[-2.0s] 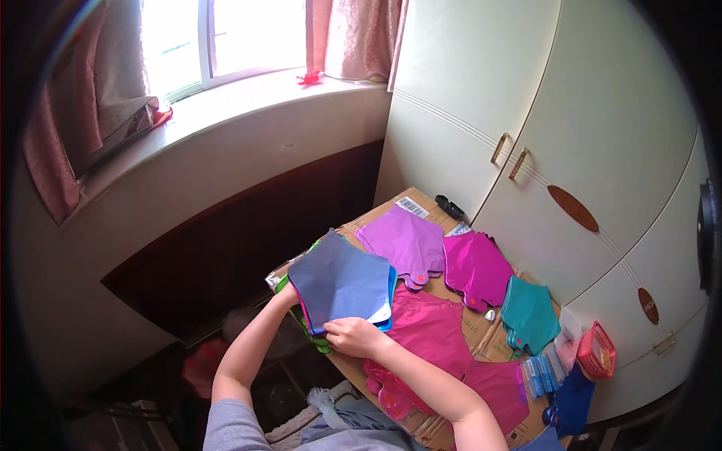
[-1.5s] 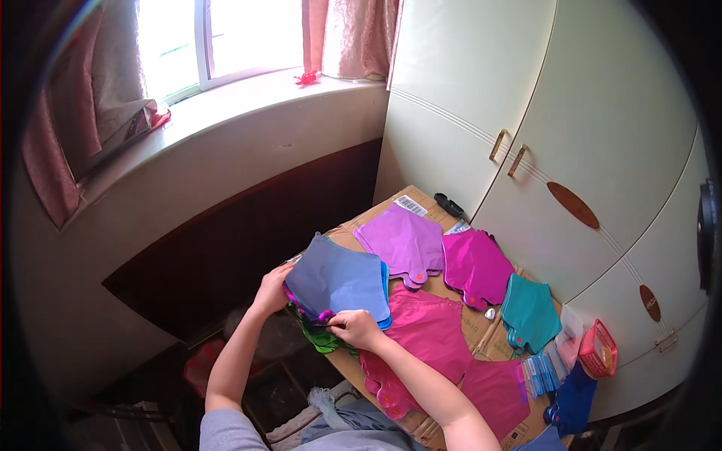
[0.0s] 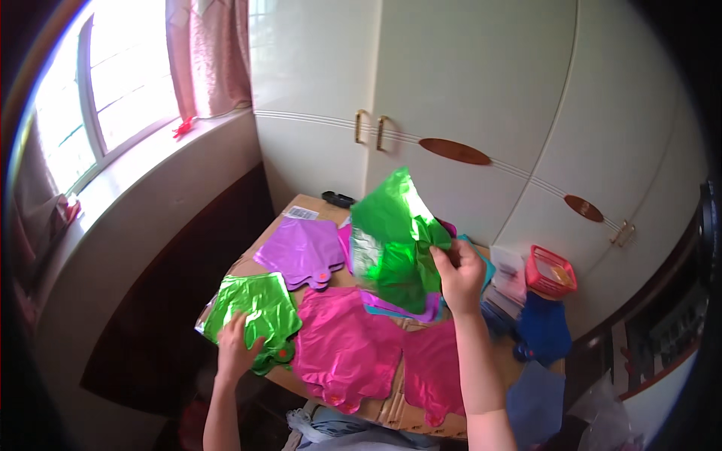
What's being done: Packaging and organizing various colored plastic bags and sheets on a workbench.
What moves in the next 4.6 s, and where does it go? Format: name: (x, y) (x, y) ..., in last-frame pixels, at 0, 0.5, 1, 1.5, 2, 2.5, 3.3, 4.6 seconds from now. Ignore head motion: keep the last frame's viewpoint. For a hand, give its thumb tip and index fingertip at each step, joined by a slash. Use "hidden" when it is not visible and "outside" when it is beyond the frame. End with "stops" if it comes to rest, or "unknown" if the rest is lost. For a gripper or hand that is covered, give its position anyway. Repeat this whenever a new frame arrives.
stack of star-shaped foil balloons with a grey-blue top sheet: (397, 242) (452, 356) (443, 364) (435, 366) (419, 383) (418, 394) stops
left hand: (262, 341)/(245, 315) (412, 381)/(415, 363) (408, 387)/(411, 366) (398, 392)/(401, 366) (397, 441)/(401, 439) (398, 444)/(403, 449) (401, 443)/(405, 450) (401, 433)/(410, 445)
right hand: (428, 251)/(433, 248) (421, 408)/(425, 400) (449, 407)/(456, 394) (478, 357)/(497, 341) (459, 389)/(482, 364) (460, 374)/(476, 354) (447, 352)/(455, 340) (440, 339)/(443, 345)

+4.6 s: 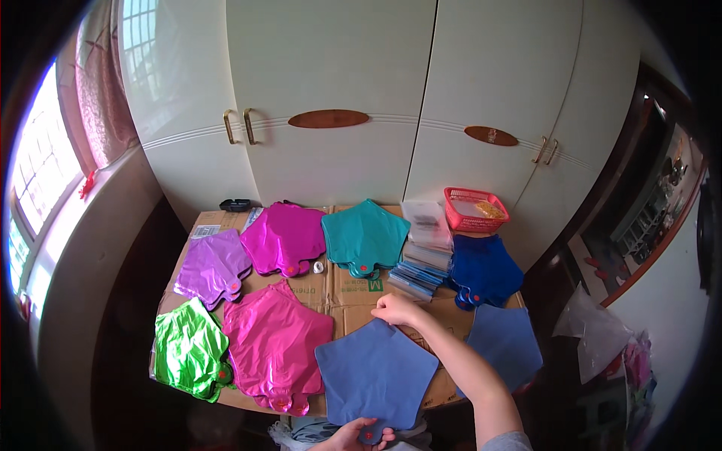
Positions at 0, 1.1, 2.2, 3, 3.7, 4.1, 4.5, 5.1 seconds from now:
stack of star-shaped foil balloons with a grey-blue top sheet: (375, 374) (374, 335) (374, 332) (376, 334) stops
left hand: (371, 419)/(387, 428) (382, 378)/(380, 383) (384, 377)/(387, 378) (339, 337)/(325, 332) (344, 340)/(331, 341) (347, 341)/(333, 339) (349, 339)/(337, 333) (349, 354)/(337, 326)
right hand: (373, 313)/(380, 317) (373, 280)/(375, 279) (358, 329)/(359, 307) (356, 329)/(357, 306) (355, 332)/(353, 305) (354, 334)/(351, 304) (355, 335)/(355, 302) (357, 333)/(355, 311)

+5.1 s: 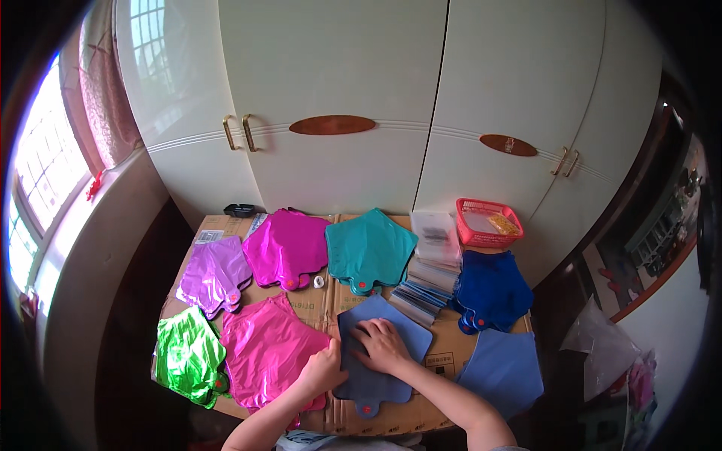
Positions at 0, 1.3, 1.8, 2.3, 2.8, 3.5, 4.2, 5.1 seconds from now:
stack of star-shaped foil balloons with a grey-blue top sheet: (379, 354) (383, 355) (383, 355) (382, 354) (376, 353) (373, 352) (372, 353) (365, 387)
left hand: (345, 372)/(334, 343) (367, 362)/(357, 354) (351, 367)/(358, 325) (354, 366)/(350, 319) (339, 342)/(325, 325) (341, 365)/(329, 355) (338, 367)/(329, 352) (357, 437)/(375, 442)
right hand: (355, 351)/(354, 329) (366, 330)/(375, 330) (371, 329)/(375, 327) (364, 331)/(375, 327) (362, 340)/(356, 327) (362, 339)/(357, 327) (358, 350)/(355, 335) (373, 445)/(369, 440)

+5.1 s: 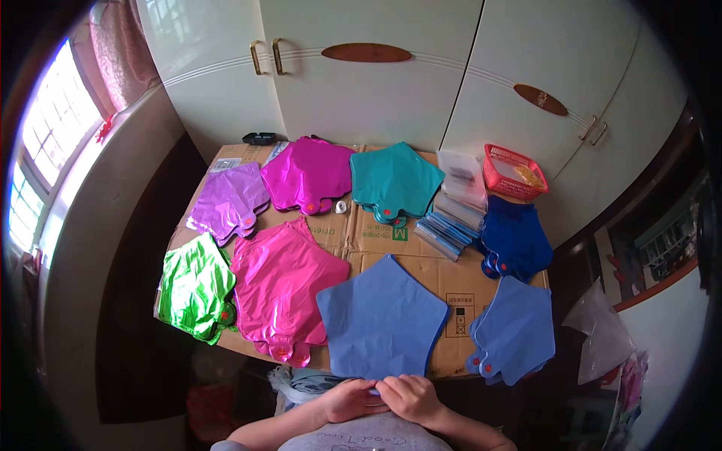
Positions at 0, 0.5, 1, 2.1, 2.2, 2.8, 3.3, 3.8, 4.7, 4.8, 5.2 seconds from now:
stack of star-shaped foil balloons with a grey-blue top sheet: (381, 324) (382, 327) (389, 337) (385, 287) (387, 287) (388, 283) (392, 286) (392, 287) (396, 288) stops
left hand: (369, 380)/(386, 387) (380, 384)/(383, 388) (382, 390)/(384, 395) (390, 330)/(392, 339) (390, 329)/(393, 337) (392, 328)/(396, 332) (357, 280)/(338, 268) (356, 282)/(343, 278) (360, 285)/(347, 276) (363, 289)/(352, 278) (368, 290)/(359, 276)
right hand: (385, 390)/(382, 383) (389, 369)/(391, 352) (402, 259)/(403, 273) (383, 237)/(389, 227) (373, 258)/(376, 245) (374, 272)/(376, 258) (374, 273)/(373, 257) (368, 280)/(366, 256) (365, 285)/(367, 252) stops

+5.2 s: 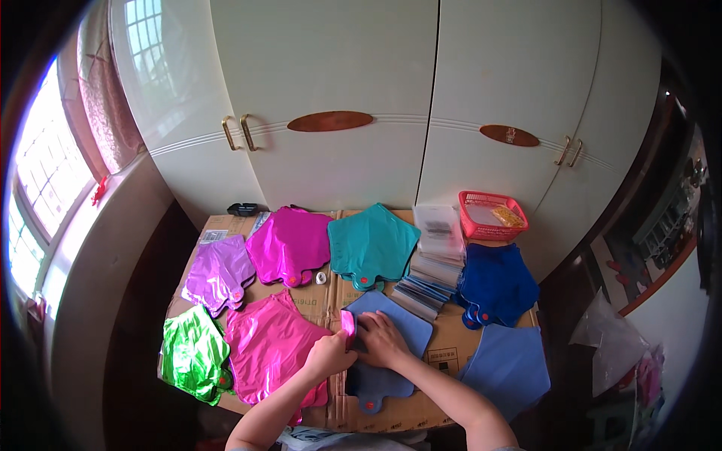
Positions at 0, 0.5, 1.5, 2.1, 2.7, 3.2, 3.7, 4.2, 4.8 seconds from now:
left hand: (353, 353)/(344, 341) (343, 372)/(332, 345) (363, 358)/(355, 346) (350, 358)/(354, 322) (353, 360)/(356, 323) (354, 367)/(357, 322) (356, 377)/(357, 330) (358, 386)/(357, 332) (362, 396)/(370, 342)
right hand: (353, 351)/(352, 322) (351, 361)/(351, 326) (360, 331)/(368, 327) (364, 329)/(369, 328) (364, 328)/(369, 328) (355, 378)/(357, 363) (364, 390)/(363, 373) (363, 403)/(364, 376) (385, 365)/(394, 341)

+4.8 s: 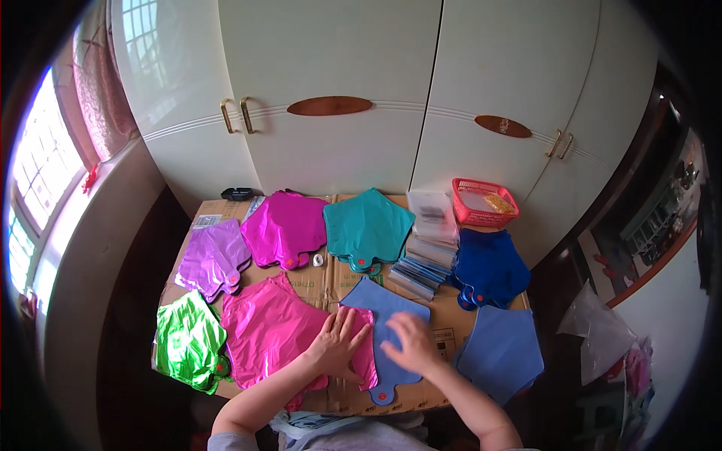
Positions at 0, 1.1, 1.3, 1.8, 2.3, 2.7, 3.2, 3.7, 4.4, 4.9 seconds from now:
stack of star-shaped foil balloons with a grey-blue top sheet: (384, 338) (384, 338) (377, 338) (373, 333) stops
left hand: (361, 379)/(368, 323) (371, 383)/(375, 327) (374, 383)/(376, 328) (370, 383)/(369, 334) (359, 324)/(351, 323) (354, 326)/(348, 321) (355, 329)/(349, 324) (353, 331)/(347, 323) (384, 339)/(390, 326) (377, 320)/(379, 300)
right hand: (383, 346)/(392, 322) (409, 340)/(422, 322) (397, 355)/(408, 330) (379, 363)/(384, 339) (379, 361)/(383, 341) (376, 361)/(381, 342) (379, 365)/(381, 346) stops

